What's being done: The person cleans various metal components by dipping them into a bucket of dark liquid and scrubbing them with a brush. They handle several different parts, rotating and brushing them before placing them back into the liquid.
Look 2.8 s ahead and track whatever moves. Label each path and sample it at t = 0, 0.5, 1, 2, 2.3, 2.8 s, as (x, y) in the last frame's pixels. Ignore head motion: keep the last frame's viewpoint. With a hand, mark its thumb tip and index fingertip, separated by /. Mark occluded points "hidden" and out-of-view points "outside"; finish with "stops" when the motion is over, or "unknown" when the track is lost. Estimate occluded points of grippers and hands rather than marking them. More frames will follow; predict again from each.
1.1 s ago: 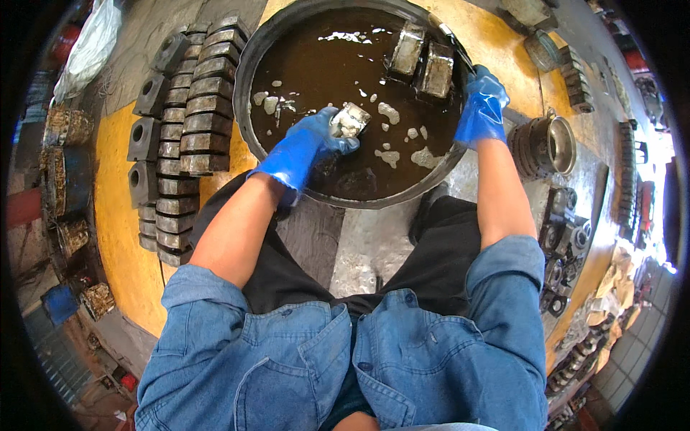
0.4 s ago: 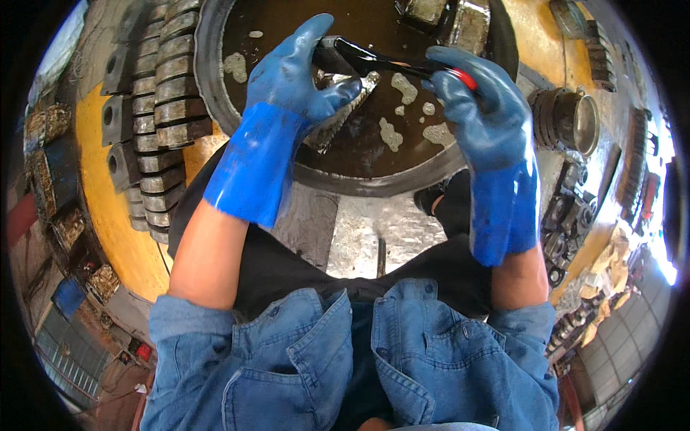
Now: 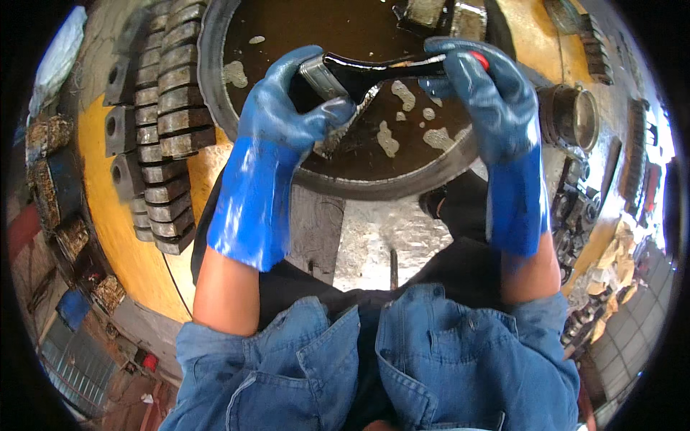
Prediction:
curved metal block: (345, 121) (346, 96) (308, 69) (316, 66) stops
black brush with red-tipped handle: (390, 70) (446, 76) (387, 90) (341, 87) (355, 75) (353, 76)
left hand: (347, 106)/(318, 52) (366, 105)/(345, 47) (322, 99)/(303, 57) (333, 83)/(304, 55) (337, 83)/(309, 58) (329, 80)/(305, 56)
right hand: (452, 67)/(438, 47) (434, 79)/(430, 62) (386, 110)/(387, 100) (336, 108)/(342, 101) (341, 88)/(354, 87) (336, 95)/(351, 90)

